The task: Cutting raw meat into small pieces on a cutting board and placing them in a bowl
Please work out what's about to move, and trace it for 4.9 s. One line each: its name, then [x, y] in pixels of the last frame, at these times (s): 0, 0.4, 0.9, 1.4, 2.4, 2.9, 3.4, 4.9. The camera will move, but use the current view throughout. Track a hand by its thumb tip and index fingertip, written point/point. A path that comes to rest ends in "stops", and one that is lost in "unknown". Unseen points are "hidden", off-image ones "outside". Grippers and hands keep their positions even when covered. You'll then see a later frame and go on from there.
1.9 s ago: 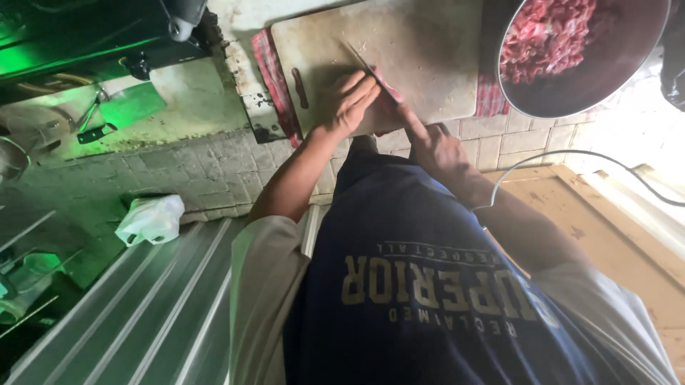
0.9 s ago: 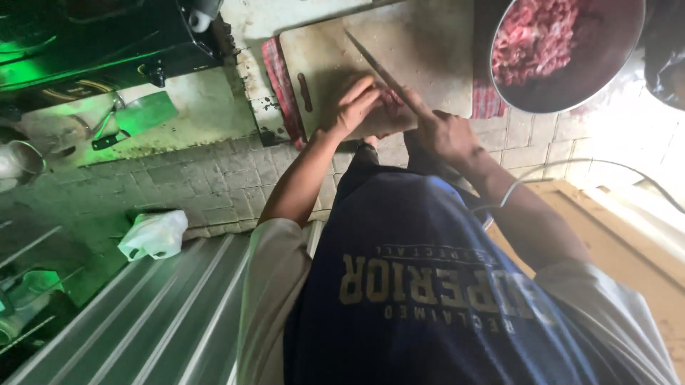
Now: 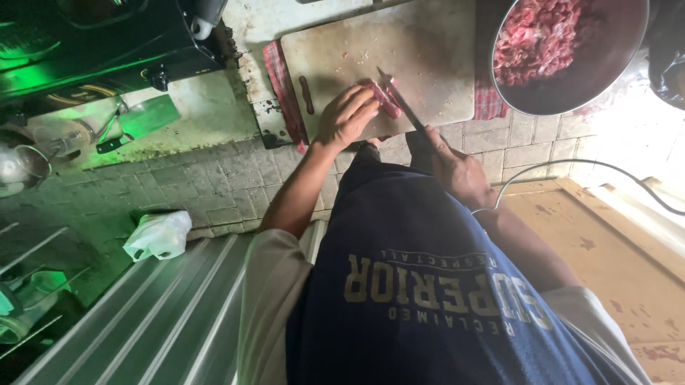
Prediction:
kitchen knife: [413, 118] [405, 117] [391, 99] [382, 91] [384, 94] [389, 97] [404, 98] [449, 132]
raw meat pieces: [383, 98] [391, 99] [391, 97] [393, 98] [394, 98] [398, 100] [375, 100] [399, 106]
left hand: [377, 110]/[377, 102] [389, 110]/[390, 106] [385, 106]/[387, 106] [384, 110]/[382, 111] [379, 102]/[381, 100] [382, 103]/[385, 105] [376, 119]/[382, 120] [395, 109]/[405, 98]
right hand: [439, 158]/[426, 127] [439, 154]/[420, 125] [422, 136]/[407, 107] [407, 128]/[399, 110] [420, 134]/[398, 101] [426, 137]/[401, 101] [421, 136]/[416, 93] [443, 184]/[457, 146]

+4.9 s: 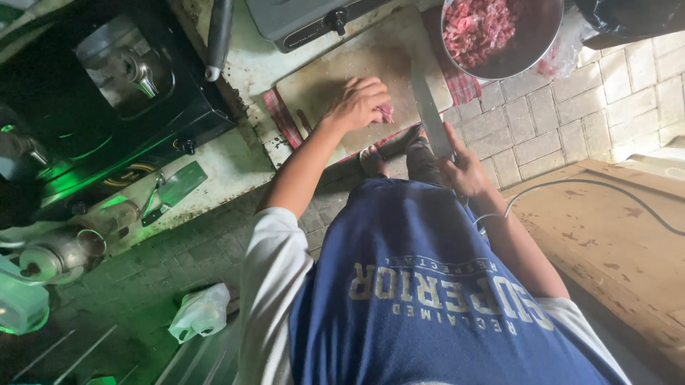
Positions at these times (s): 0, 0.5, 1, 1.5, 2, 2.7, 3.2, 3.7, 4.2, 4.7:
kitchen knife: [430, 115] [433, 118] [430, 110] [436, 105] [421, 103] [403, 82] [414, 96] [413, 99] [411, 103] [405, 106]
raw meat pieces: [383, 111] [384, 81] [390, 90] [395, 88] [395, 85] [393, 84] [400, 86] [398, 98] [399, 87] [395, 88]
left hand: [382, 115]/[386, 102] [389, 83]/[383, 75] [397, 93]/[392, 85] [398, 96]/[389, 74] [396, 89]/[396, 81] [400, 93]/[400, 84] [400, 90]/[402, 91] [401, 104]/[396, 92] [395, 97]/[397, 88] [391, 92]/[393, 88]
right hand: [441, 162]/[442, 125] [441, 160]/[444, 121] [444, 147]/[439, 113] [454, 139]/[445, 106] [446, 133]/[430, 106] [434, 110]/[417, 96] [446, 127]/[428, 101] [440, 132]/[426, 102] [439, 141]/[423, 111] [433, 147]/[416, 114]

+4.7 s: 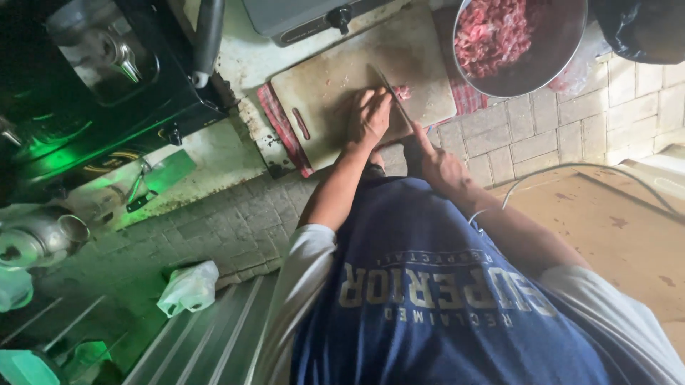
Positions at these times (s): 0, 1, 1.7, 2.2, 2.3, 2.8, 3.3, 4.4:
kitchen knife: [405, 113] [408, 128] [387, 84] [390, 92] [395, 95] [398, 122] [392, 110] [407, 113]
left hand: [391, 98]/[394, 94] [388, 111]/[390, 108] [389, 100]/[390, 94] [393, 108]/[395, 109] [391, 112]/[392, 111] stops
right hand: [430, 159]/[416, 124] [435, 167]/[418, 137] [419, 124]/[397, 100] [417, 143]/[401, 96] [423, 141]/[404, 99] [429, 161]/[411, 131] [425, 147]/[404, 120] [433, 150]/[419, 118]

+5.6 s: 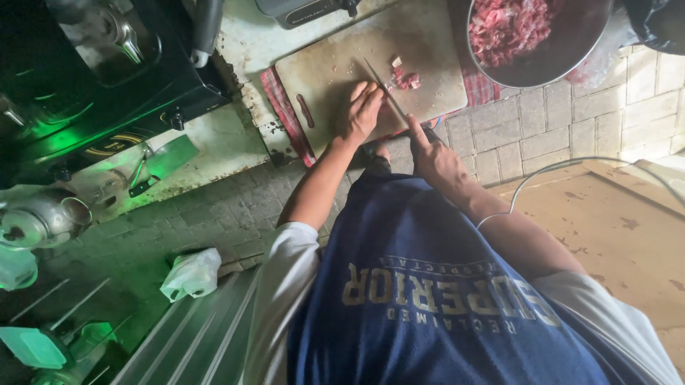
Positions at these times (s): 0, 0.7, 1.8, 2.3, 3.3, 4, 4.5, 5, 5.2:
kitchen knife: [398, 109] [372, 77] [395, 111] [388, 98] [399, 110] [428, 104] [422, 105] [614, 70] [591, 70]
raw meat pieces: [405, 79] [401, 80] [400, 85] [402, 80] [398, 80] [401, 78] [396, 81] [519, 26] hidden
left hand: [383, 100]/[385, 89] [375, 91]/[378, 84] [377, 98]/[375, 94] [377, 95]/[379, 87] [376, 89]/[377, 85] [395, 90]/[398, 60] [403, 91]/[392, 66] [521, 35]/[535, 25] [471, 34]/[482, 23]
right hand: [424, 149]/[411, 117] [417, 116]/[391, 89] [428, 152]/[409, 119] [419, 142]/[403, 104] [430, 155]/[420, 119] [433, 143]/[438, 103] [430, 145]/[429, 103] [585, 139]/[632, 79] [567, 140]/[606, 83]

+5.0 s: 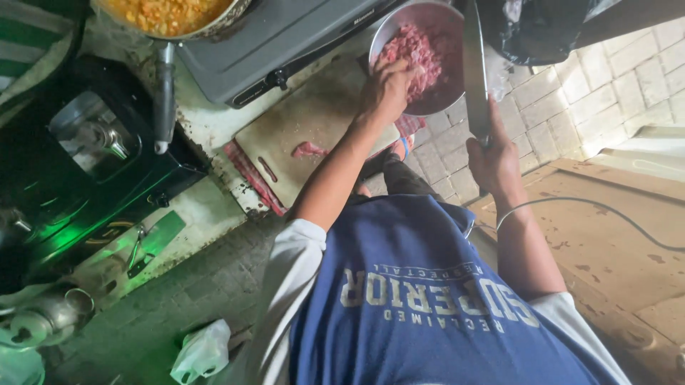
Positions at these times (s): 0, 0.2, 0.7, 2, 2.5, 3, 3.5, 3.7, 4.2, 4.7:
kitchen knife: [476, 91] [464, 94] [345, 154] [360, 157] [351, 158] [325, 133] [348, 159] [348, 158] [330, 144] [347, 164]
strip of raw meat: [308, 150] [308, 150] [320, 160] [326, 137] [325, 134] [319, 136] [322, 143] [327, 141] [320, 139] [321, 141]
left hand: [411, 78]/[420, 69] [369, 86]/[375, 77] [320, 158]/[321, 150] [332, 143]/[329, 133] [328, 138]/[327, 132] [325, 141]/[321, 134] [323, 144]/[324, 140] [326, 144]/[327, 139] [327, 152]/[315, 139] [325, 150]/[322, 146]
right hand: [477, 145]/[493, 94] [467, 149]/[479, 100] [375, 190]/[362, 157] [383, 182]/[371, 159] [378, 184]/[356, 162] [350, 175]/[340, 142] [385, 187]/[361, 165] [386, 187]/[359, 168] [362, 163]/[336, 139] [389, 190]/[360, 168]

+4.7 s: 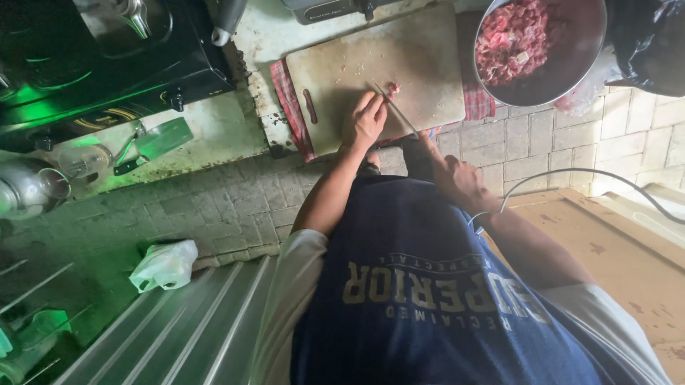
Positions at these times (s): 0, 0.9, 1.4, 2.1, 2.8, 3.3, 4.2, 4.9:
kitchen knife: [410, 126] [400, 123] [380, 99] [390, 117] [373, 94] [377, 98] [388, 113] [397, 116]
left hand: [383, 103]/[383, 96] [380, 108]/[381, 101] [379, 110]/[381, 101] [371, 112]/[375, 103] [367, 101]/[373, 94] [366, 97]/[372, 95] [366, 107]/[367, 98] [379, 103]/[381, 102]
right hand: [446, 169]/[423, 135] [435, 160]/[413, 133] [418, 130]/[389, 107] [421, 159]/[405, 127] [402, 138]/[382, 100] [416, 144]/[402, 115] [416, 153]/[404, 120] [415, 160]/[410, 123]

